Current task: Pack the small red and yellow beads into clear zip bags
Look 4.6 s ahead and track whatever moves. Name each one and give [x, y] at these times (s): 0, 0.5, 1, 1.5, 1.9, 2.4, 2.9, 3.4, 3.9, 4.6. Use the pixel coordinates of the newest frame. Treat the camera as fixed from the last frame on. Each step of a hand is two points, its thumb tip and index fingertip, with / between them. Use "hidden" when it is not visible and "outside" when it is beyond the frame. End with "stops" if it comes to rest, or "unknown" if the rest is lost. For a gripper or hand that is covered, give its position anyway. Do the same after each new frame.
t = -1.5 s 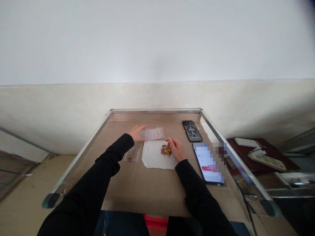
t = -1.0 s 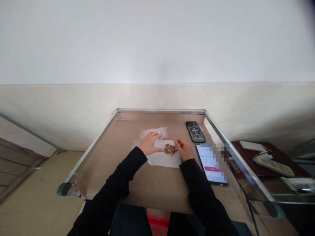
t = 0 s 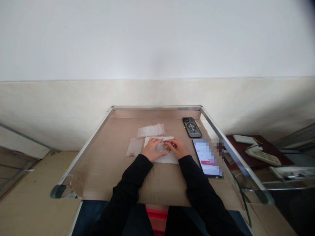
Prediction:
left hand: [167, 155]/[164, 139] [166, 155]/[163, 140] [165, 155]/[163, 140] [164, 154]/[162, 140] [165, 154]/[162, 140] [165, 154]/[162, 140] [165, 154]/[163, 140] [165, 154]/[162, 140] [165, 152]/[162, 139] [162, 147]/[158, 134]
right hand: [168, 144]/[166, 142] [167, 148]/[166, 147] [166, 148]/[167, 148] [165, 150]/[166, 148] [167, 144]/[167, 145] [167, 141]/[166, 140] [165, 142]/[166, 142] [166, 142]/[168, 142] [168, 139]/[168, 139] [164, 144]/[164, 145]

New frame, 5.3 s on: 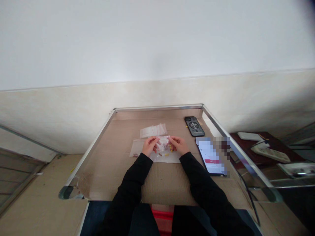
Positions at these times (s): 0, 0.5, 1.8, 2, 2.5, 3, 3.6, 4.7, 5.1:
clear zip bag: [163, 147] [163, 150] [163, 153] [162, 152] [163, 150] [162, 151] [159, 147] [139, 147] [133, 144]
left hand: [158, 139]/[160, 140] [159, 140]/[159, 143] [164, 144]/[163, 145] [163, 143]/[162, 145] [160, 140]/[161, 144] [162, 142]/[162, 144] [155, 137]/[157, 140] [144, 150]/[136, 142] [129, 151]/[139, 142]
right hand: [169, 138]/[166, 140] [169, 139]/[167, 144] [165, 144]/[166, 150] [165, 143]/[166, 150] [169, 141]/[171, 148] [167, 142]/[169, 149] [169, 139]/[168, 144] stops

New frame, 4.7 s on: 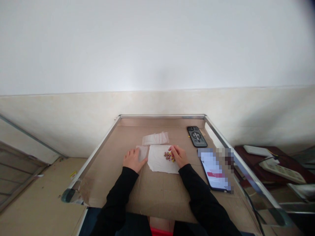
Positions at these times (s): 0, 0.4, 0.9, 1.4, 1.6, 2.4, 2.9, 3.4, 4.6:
clear zip bag: [141, 154] [135, 151] stops
clear zip bag: hidden hidden hidden hidden [150, 139] [160, 149] [165, 151] [164, 154] [164, 155]
left hand: [146, 158]/[139, 149] [131, 158]/[141, 149] [159, 148]/[160, 144] [157, 149]/[157, 143] [158, 150]/[157, 143] [166, 157]/[170, 149] [167, 158]/[167, 154] [170, 162]/[164, 146] [169, 163]/[166, 147]
right hand: [172, 147]/[169, 152] [172, 148]/[169, 152] [173, 147]/[171, 152] [174, 146]/[171, 151] [174, 147]/[171, 151] [175, 146]/[172, 145] [170, 150]/[170, 152] [168, 153]/[168, 155] [172, 154]/[170, 152]

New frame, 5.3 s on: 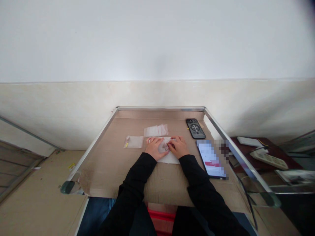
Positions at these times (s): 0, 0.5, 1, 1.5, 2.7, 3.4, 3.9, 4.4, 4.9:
left hand: [168, 153]/[165, 139] [169, 153]/[165, 139] [169, 152]/[164, 139] [169, 153]/[165, 139] [168, 149]/[163, 135] [169, 153]/[166, 139] [167, 150]/[163, 136] [161, 141]/[161, 140] [162, 141]/[162, 146]

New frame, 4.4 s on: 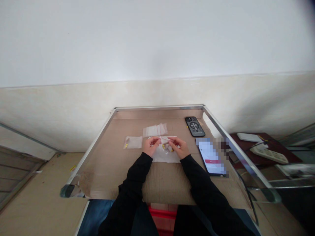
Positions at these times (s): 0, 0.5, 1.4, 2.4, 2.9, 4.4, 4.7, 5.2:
clear zip bag: [163, 147] [164, 150] [165, 153] [165, 150] [167, 143] [134, 141] stops
left hand: [160, 140]/[160, 139] [161, 140]/[162, 145] [166, 145]/[165, 149] [162, 141]/[164, 145] [165, 146]/[164, 145] [157, 139]/[156, 134] [158, 138]/[159, 134] [160, 139]/[159, 132]
right hand: [170, 143]/[168, 139] [170, 143]/[168, 139] [168, 146]/[165, 141] [170, 143]/[167, 138] [177, 138]/[175, 131] [175, 142]/[174, 139] [177, 143]/[177, 141] [175, 143]/[174, 141]

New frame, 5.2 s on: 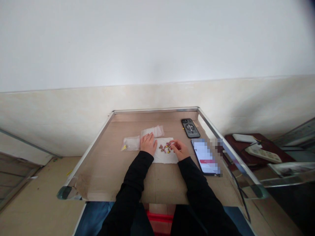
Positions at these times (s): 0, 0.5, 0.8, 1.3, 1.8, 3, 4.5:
clear zip bag: [147, 134] [156, 146] [157, 146] [162, 148] [162, 149] [164, 148] [158, 148]
left hand: [156, 141]/[155, 134] [165, 155]/[169, 148] [166, 155]/[169, 149] [167, 152]/[162, 144] [168, 150]/[163, 145] [168, 150]/[162, 144] [163, 155]/[160, 143]
right hand: [171, 144]/[170, 143] [171, 143]/[169, 141] [168, 143]/[168, 145] [163, 147]/[164, 149] [164, 147]/[165, 148] [171, 144]/[173, 144] [168, 141]/[168, 140]

